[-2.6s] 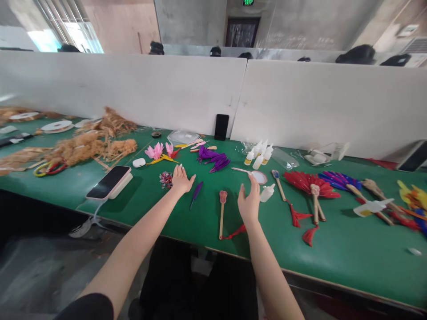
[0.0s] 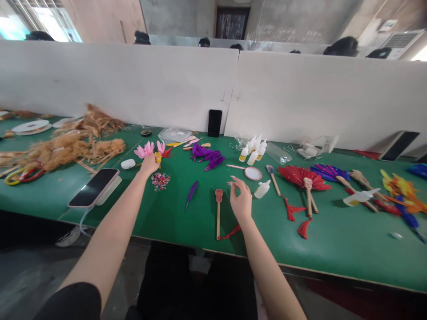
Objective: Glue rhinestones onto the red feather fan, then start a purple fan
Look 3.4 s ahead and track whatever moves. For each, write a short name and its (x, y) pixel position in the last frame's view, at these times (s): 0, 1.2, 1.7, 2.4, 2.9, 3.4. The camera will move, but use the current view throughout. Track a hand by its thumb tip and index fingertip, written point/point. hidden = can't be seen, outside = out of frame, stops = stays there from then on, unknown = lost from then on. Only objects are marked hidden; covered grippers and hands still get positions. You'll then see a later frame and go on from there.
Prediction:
small white glue bottle: (262, 189) (241, 184) (224, 174) (227, 177) stops
left hand: (162, 158)/(160, 158) (209, 165)/(217, 181) (225, 183)/(226, 177) (227, 183)/(228, 180) stops
right hand: (233, 185)/(231, 178) (243, 185)/(235, 178) (229, 174)/(229, 157) (228, 180)/(223, 172) (226, 181)/(222, 175) (224, 181)/(222, 175)

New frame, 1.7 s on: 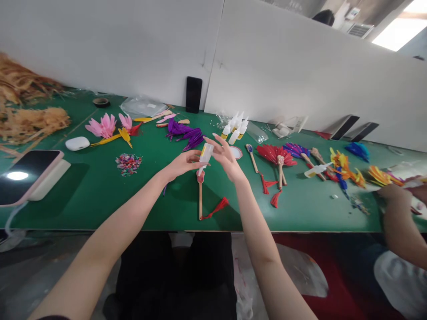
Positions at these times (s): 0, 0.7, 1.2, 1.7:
right hand: (212, 154)/(212, 134) (211, 160)/(205, 152) (209, 161)/(204, 155) (207, 161)/(203, 155)

